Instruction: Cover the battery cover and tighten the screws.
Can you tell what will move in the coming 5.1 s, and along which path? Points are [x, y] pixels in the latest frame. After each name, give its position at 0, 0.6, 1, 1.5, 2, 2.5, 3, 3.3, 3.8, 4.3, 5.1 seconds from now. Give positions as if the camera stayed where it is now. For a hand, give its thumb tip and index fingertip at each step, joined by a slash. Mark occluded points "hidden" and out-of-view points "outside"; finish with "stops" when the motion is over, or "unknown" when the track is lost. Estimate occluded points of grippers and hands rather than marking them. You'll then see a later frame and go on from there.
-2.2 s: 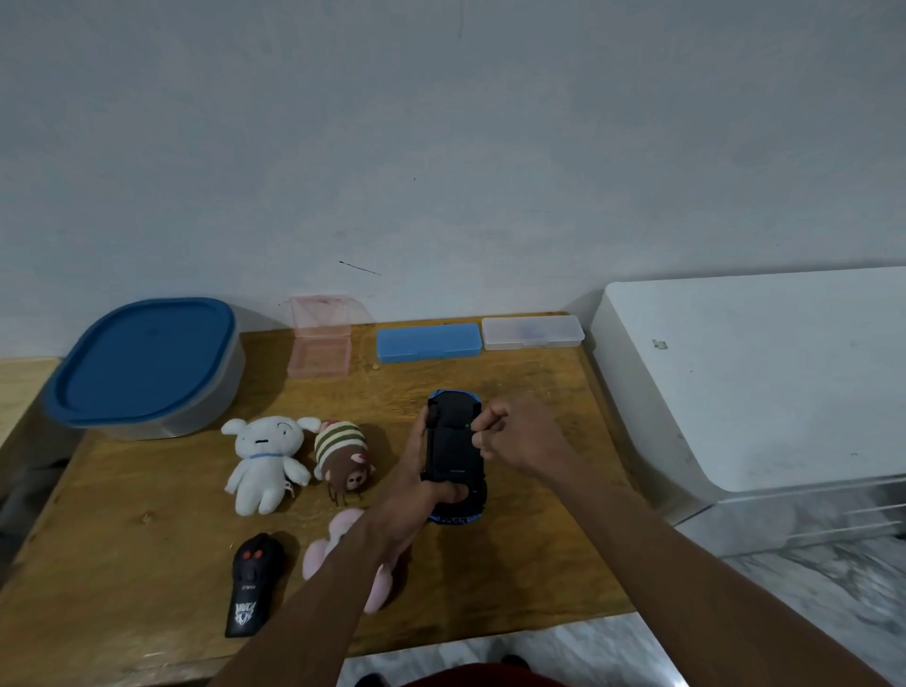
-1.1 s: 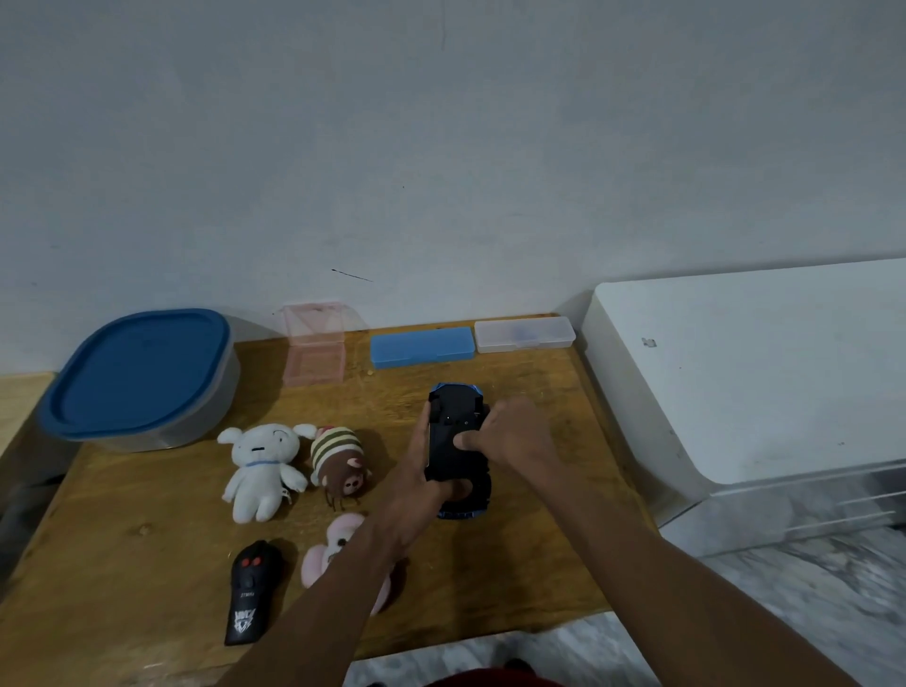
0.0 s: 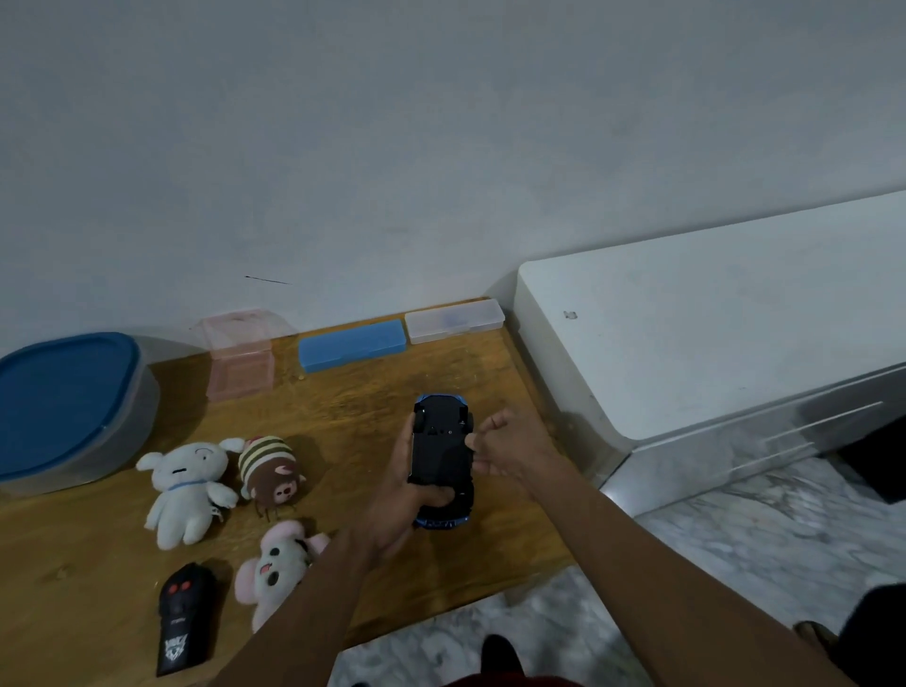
blue toy car: [442, 459] [479, 471] [489, 469] [426, 439] [392, 416] [392, 408] [393, 409] [392, 411] [394, 413] [397, 421] [390, 428]
small screwdriver: hidden [554, 481] [552, 483] [482, 413] [413, 359] [406, 352] [409, 354] [409, 355] [411, 357] [405, 371] [400, 373]
left hand: [453, 505]/[432, 412] [498, 507]/[456, 427] [507, 507]/[465, 427] [447, 476]/[405, 393] [410, 451]/[378, 370] [406, 445]/[371, 363] [406, 447]/[369, 365] [407, 449]/[367, 368] [408, 451]/[369, 368] [412, 457]/[372, 375] [402, 467]/[368, 388]
right hand: [470, 439]/[479, 431] [566, 490]/[559, 497] [565, 488]/[563, 487] [473, 410]/[471, 382] [412, 360]/[420, 330] [405, 351]/[414, 328] [408, 353]/[417, 330] [409, 353]/[418, 331] [410, 354]/[415, 337] [407, 369]/[405, 365] [399, 363]/[393, 354]

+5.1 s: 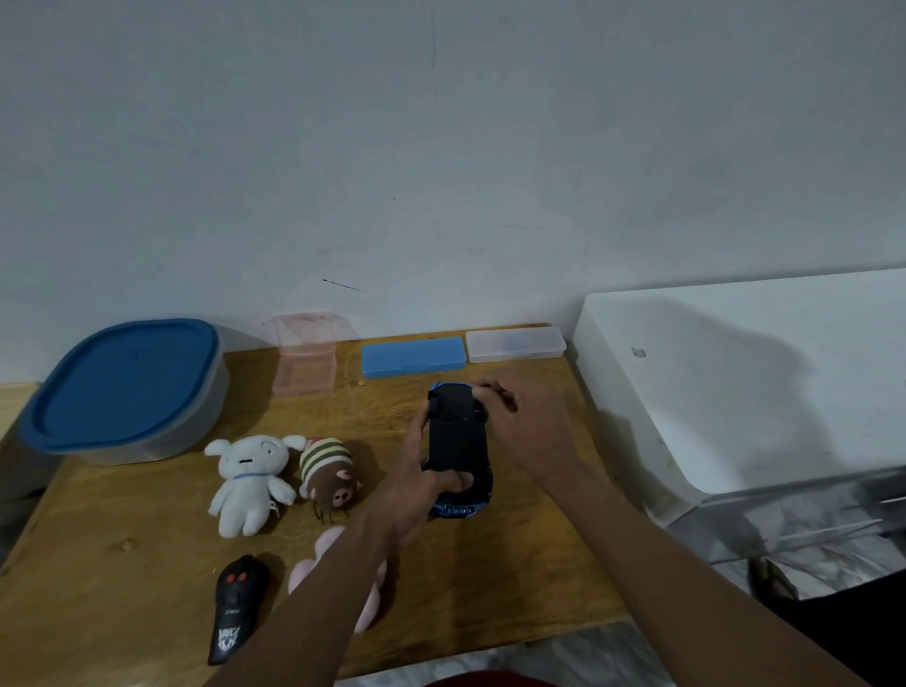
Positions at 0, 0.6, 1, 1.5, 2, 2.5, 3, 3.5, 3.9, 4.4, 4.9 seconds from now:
right hand: [480, 384]/[474, 374] [478, 378]/[469, 362] [475, 385]/[466, 359] [468, 392]/[457, 369] [457, 388]/[450, 371] [464, 384]/[466, 373] [463, 385]/[467, 378] [463, 390]/[468, 390] [468, 380]/[464, 366] [486, 376]/[484, 366] [466, 384]/[466, 384]

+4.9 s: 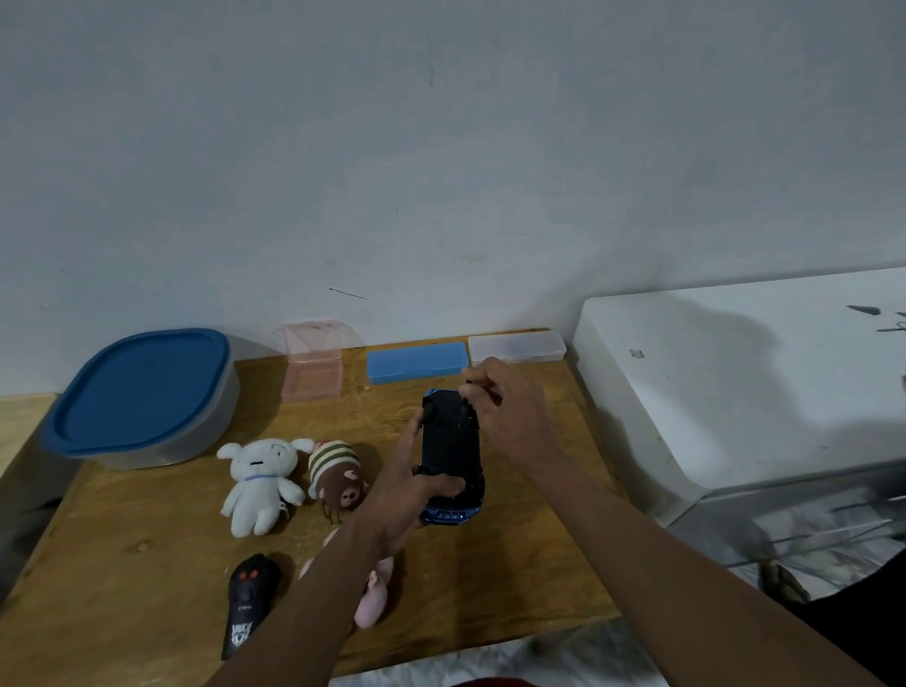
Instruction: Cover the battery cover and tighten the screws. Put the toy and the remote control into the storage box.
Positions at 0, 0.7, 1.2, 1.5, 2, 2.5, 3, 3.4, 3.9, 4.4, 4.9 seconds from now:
blue toy car: [452, 455] [449, 455] [446, 459] [450, 461] [454, 465] [478, 482] [488, 504] [489, 506] [452, 500] [446, 503] [448, 510]
small screwdriver: [466, 397] [468, 400] [466, 405] [473, 409] [495, 415] [532, 442] [553, 458] [547, 457] [547, 463] [566, 470] [551, 464]
left hand: [461, 493]/[434, 409] [460, 491]/[433, 408] [457, 497]/[430, 411] [459, 499]/[429, 413] [464, 505]/[435, 418] [494, 517]/[484, 475] [522, 523]/[510, 503] [500, 497]/[505, 485] [503, 496]/[443, 497] [486, 522]/[425, 511] [490, 504]/[409, 502]
right hand: [466, 382]/[466, 383] [472, 380]/[472, 380] [465, 385]/[470, 383] [470, 387]/[486, 391] [493, 383]/[497, 374] [517, 413]/[524, 399] [539, 430]/[541, 419] [531, 431]/[532, 419] [530, 436]/[530, 423] [550, 444]/[550, 432] [530, 447]/[539, 433]

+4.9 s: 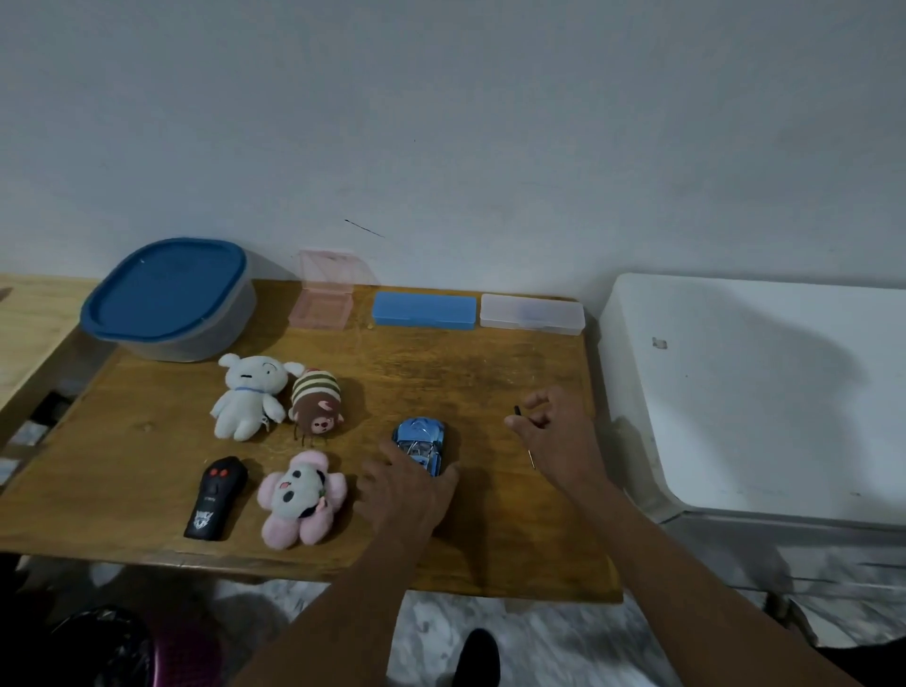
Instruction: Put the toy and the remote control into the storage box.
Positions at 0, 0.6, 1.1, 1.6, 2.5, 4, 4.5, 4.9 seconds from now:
small screwdriver: [525, 436] [424, 360] [325, 302] [321, 294] [315, 307] stops
left hand: [459, 462]/[381, 441] [347, 384]/[329, 347] [286, 305]/[280, 274] [290, 324]/[301, 300] [307, 336]/[303, 305] [308, 304]/[310, 299] [308, 302]/[312, 287] [308, 302]/[311, 296]
right hand: [507, 415]/[521, 402] [422, 359]/[421, 359] [326, 297]/[326, 301] [326, 297]/[323, 289] [318, 302]/[315, 295] [334, 311]/[342, 296] stops

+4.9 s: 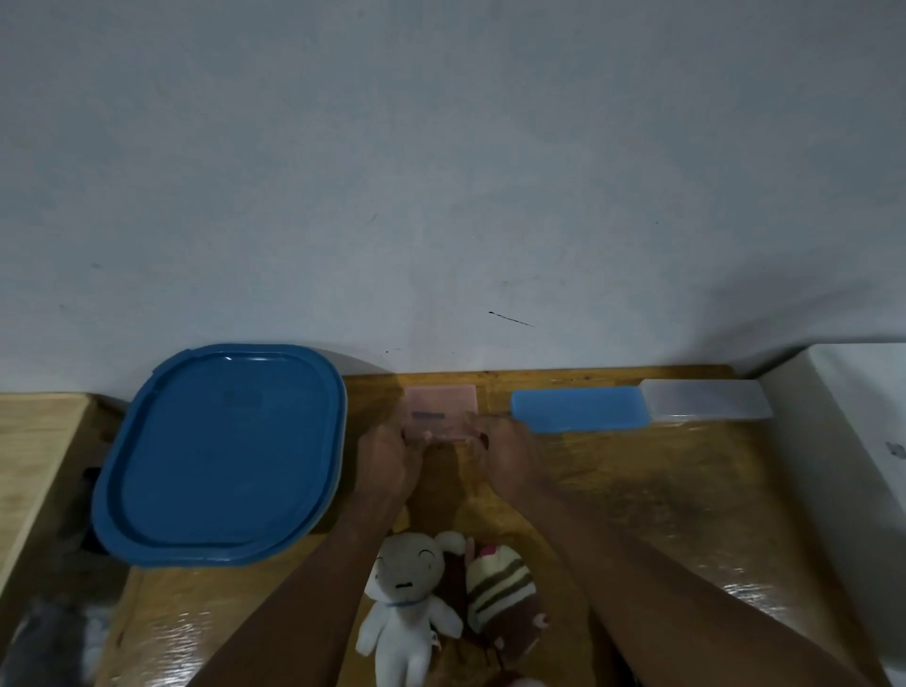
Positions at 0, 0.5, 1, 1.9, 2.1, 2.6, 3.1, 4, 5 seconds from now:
blue storage box lid: [221, 453] [221, 453] [221, 453] [221, 453] [221, 453] [226, 459] [228, 458] [175, 651] outside
left hand: [425, 426]/[420, 410] [425, 434]/[411, 414] [417, 496]/[409, 505] [224, 642]/[193, 584] [155, 538]/[134, 488] [158, 446]/[128, 428] [177, 432]/[137, 407] [36, 669]/[17, 574] outside
right hand: [469, 430]/[461, 413] [469, 466]/[472, 408] [482, 517]/[479, 480] [346, 611]/[363, 549] [300, 530]/[320, 507] [304, 440]/[328, 428] [321, 432]/[313, 452] [325, 595]/[318, 572] outside

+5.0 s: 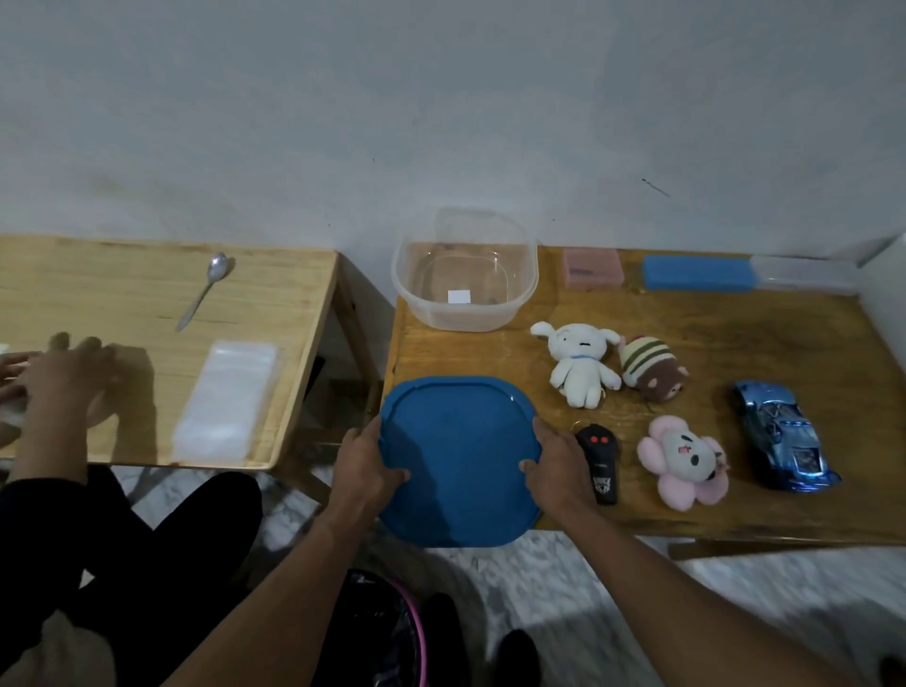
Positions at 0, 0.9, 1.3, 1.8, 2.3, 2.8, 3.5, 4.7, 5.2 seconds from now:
white plush dog: [580, 361] [580, 361] [580, 361] [583, 355] [570, 355] [570, 350] [472, 252] [449, 263] [452, 261]
striped brown plush toy: [653, 367] [653, 367] [653, 367] [640, 364] [630, 365] [643, 348] [556, 245] [486, 263] [488, 255]
left hand: [408, 469]/[383, 419] [438, 417]/[420, 375] [565, 381]/[563, 341] [619, 371]/[616, 334] [602, 371]/[601, 328] [612, 365]/[608, 323] [507, 270]/[494, 210] [457, 261]/[453, 227] [457, 256]/[448, 216]
right hand: [523, 459]/[540, 414] [540, 413]/[552, 390] [617, 382]/[624, 359] [660, 366]/[653, 328] [640, 362]/[634, 326] [650, 346]/[650, 315] [551, 240]/[563, 206] [479, 254]/[481, 224] [486, 240]/[485, 214]

